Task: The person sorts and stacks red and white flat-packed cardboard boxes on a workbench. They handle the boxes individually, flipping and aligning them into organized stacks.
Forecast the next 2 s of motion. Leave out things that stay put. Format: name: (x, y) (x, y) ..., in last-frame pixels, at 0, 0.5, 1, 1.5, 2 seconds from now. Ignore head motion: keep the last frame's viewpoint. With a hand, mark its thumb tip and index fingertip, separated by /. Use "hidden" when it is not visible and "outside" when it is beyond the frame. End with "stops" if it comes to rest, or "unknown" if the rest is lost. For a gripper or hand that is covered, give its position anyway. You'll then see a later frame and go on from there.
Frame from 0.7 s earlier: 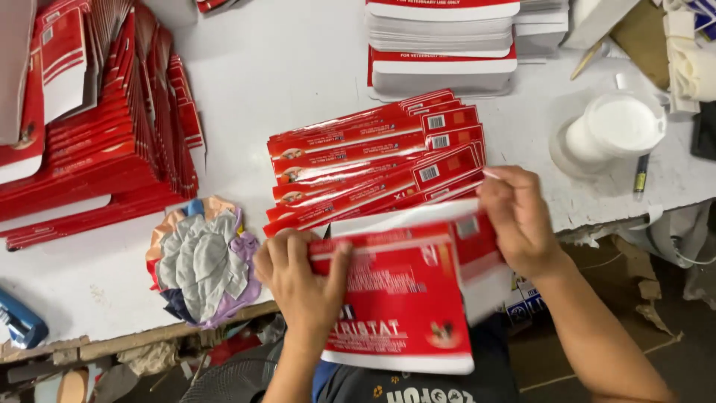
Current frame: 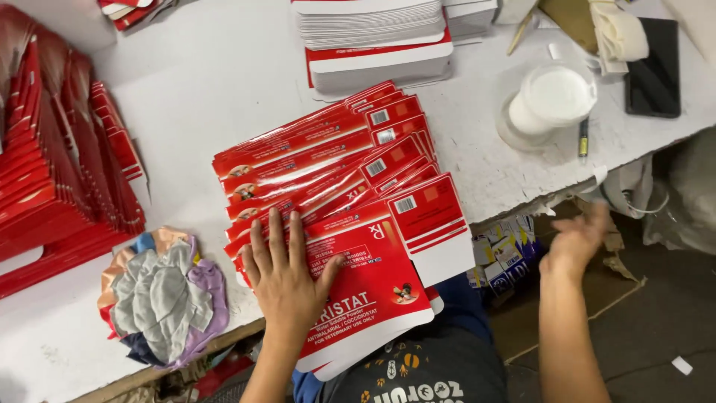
red and white flat Pyristat box: (364, 274) (366, 273) (353, 270) (345, 288) (321, 321)
fanned stack of red flat boxes: (324, 168) (324, 168) (323, 168) (337, 215) (303, 266)
left hand: (342, 256)/(291, 214) (340, 257)/(288, 217) (337, 246)/(270, 193) (359, 219)/(315, 182) (297, 312)/(295, 243)
right hand: (563, 226)/(604, 201) (556, 241)/(568, 201) (405, 241)/(463, 185) (406, 241)/(465, 185) (421, 328)/(436, 274)

